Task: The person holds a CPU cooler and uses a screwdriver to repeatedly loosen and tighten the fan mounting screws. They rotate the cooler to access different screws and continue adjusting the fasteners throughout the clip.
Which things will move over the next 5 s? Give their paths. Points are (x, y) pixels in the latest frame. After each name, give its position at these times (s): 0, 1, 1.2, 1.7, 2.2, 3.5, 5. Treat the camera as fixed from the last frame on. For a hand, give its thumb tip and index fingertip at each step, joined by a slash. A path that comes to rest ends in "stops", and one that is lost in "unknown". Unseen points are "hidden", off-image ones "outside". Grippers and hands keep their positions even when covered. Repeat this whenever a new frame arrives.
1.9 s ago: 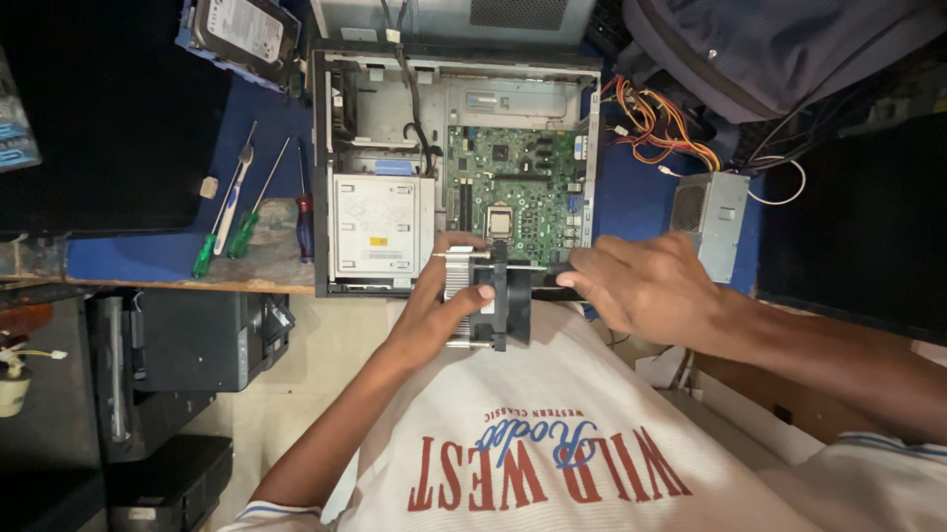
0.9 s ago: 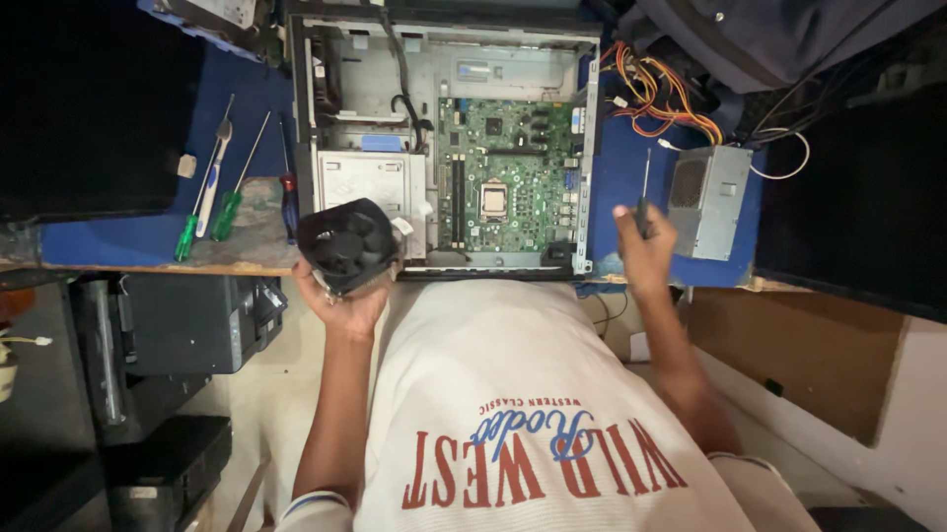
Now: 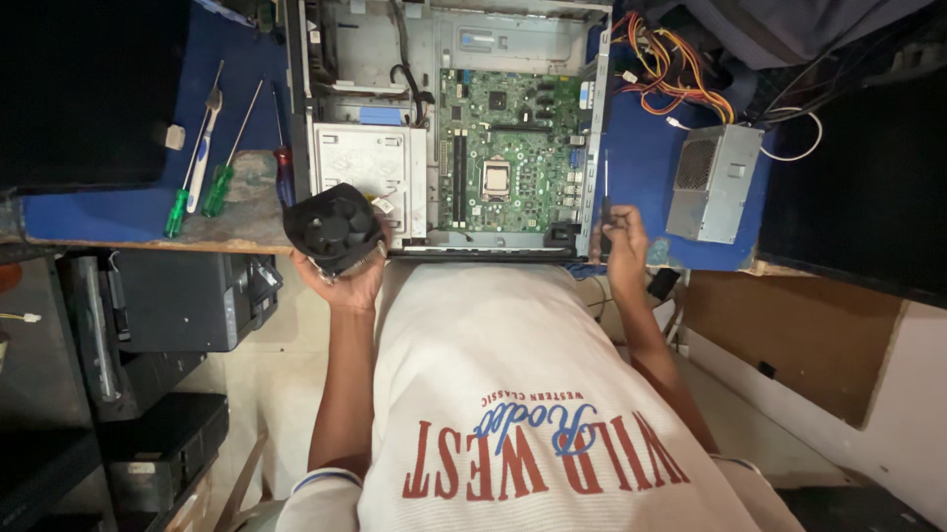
CPU cooler with black fan: (336, 231) (342, 234) (343, 236) (344, 234) (345, 231) (349, 225) (348, 194)
black-handled screwdriver: (607, 207) (632, 198) (631, 198) (628, 199) (625, 196) (610, 211) (584, 176)
left hand: (270, 212)/(316, 157) (276, 216)/(331, 157) (278, 215)/(333, 158) (280, 213)/(332, 158) (283, 210)/(333, 156) (283, 206)/(335, 145) (278, 174)/(340, 112)
right hand: (601, 194)/(598, 182) (630, 182)/(648, 173) (633, 185)/(651, 175) (633, 184)/(649, 174) (632, 183)/(645, 175) (642, 173)/(634, 179) (562, 154)/(574, 151)

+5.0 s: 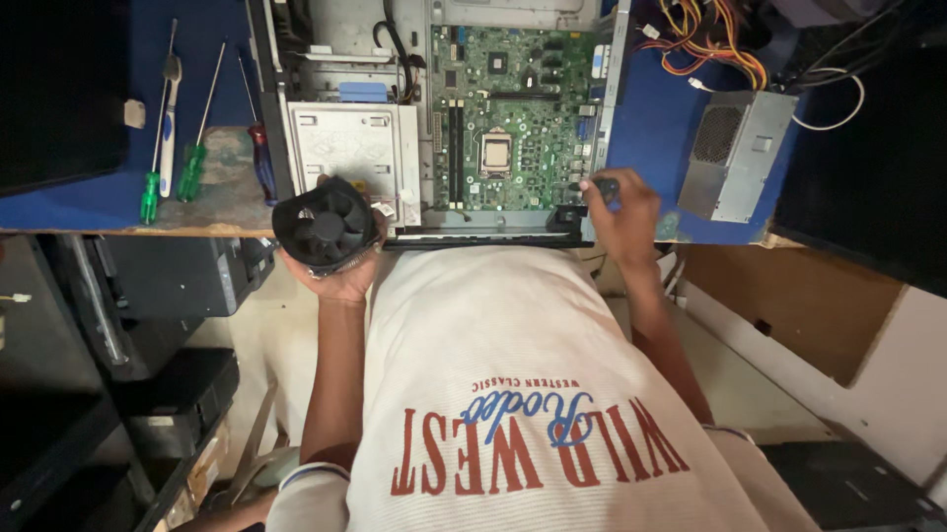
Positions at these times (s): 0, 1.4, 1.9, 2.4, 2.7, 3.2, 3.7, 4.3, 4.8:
CPU cooler with black fan: (327, 226) (321, 214) (321, 215) (326, 216) (331, 214) (314, 233) (335, 251) (345, 225) (329, 188)
black-handled screwdriver: (595, 188) (486, 151) (499, 123) (574, 155) (587, 159) (604, 171) (404, 230) (401, 220) (530, 166)
left hand: (242, 217)/(311, 125) (234, 197)/(315, 116) (231, 193)/(312, 106) (240, 191)/(320, 118) (246, 193)/(324, 113) (253, 188)/(313, 118) (269, 219)/(321, 175) (329, 211)/(319, 180) (307, 173)/(298, 156)
right hand: (571, 161)/(585, 158) (481, 155)/(481, 137) (497, 126)/(504, 109) (566, 141)/(580, 126) (579, 139)/(593, 124) (619, 124)/(605, 132) (375, 257)/(380, 243) (345, 238)/(360, 224) (492, 166)/(491, 162)

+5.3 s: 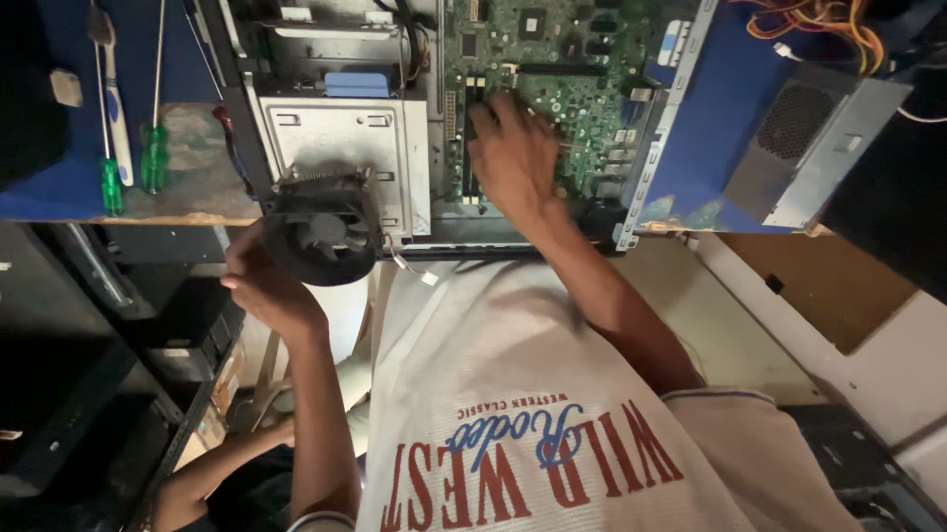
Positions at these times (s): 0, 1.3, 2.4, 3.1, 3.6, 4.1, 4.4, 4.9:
CPU cooler with black fan: (323, 228) (343, 218) (354, 238) (347, 237) (345, 234) (344, 232) (342, 227) (339, 212)
black-handled screwdriver: hidden (790, 193) (790, 232) (622, 200) (573, 197) (570, 172) (553, 140) (579, 109)
left hand: (180, 256)/(241, 179) (241, 237)/(266, 180) (288, 268)/(299, 214) (281, 267)/(286, 208) (280, 262)/(288, 203) (277, 258)/(284, 201) (270, 247)/(276, 189) (266, 225)/(275, 175)
right hand: (472, 137)/(470, 106) (812, 150)/(807, 144) (814, 178)/(804, 191) (642, 215)/(644, 195) (581, 216)/(585, 194) (578, 192)/(583, 166) (555, 158)/(557, 138) (565, 113)/(570, 94)

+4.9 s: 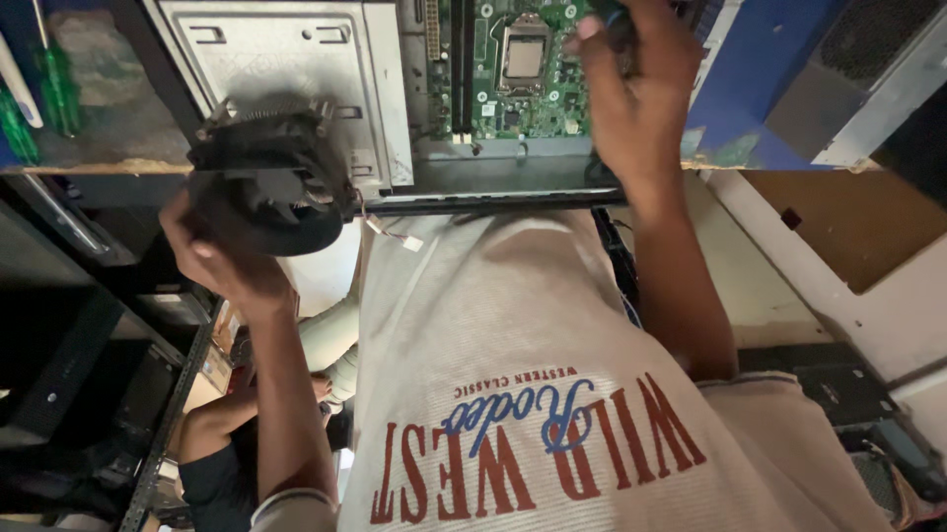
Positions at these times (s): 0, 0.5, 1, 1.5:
CPU cooler with black fan: (272, 177) (271, 164) (280, 172) (291, 187)
black-handled screwdriver: (610, 15) (672, 7) (699, 47) (704, 84)
left hand: (150, 211)/(175, 125) (150, 194)/(169, 113) (167, 196)/(177, 119) (188, 218)/(200, 132)
right hand: (588, 22)/outside (654, 12)/outside (686, 87)/(700, 59) (695, 129)/(708, 104)

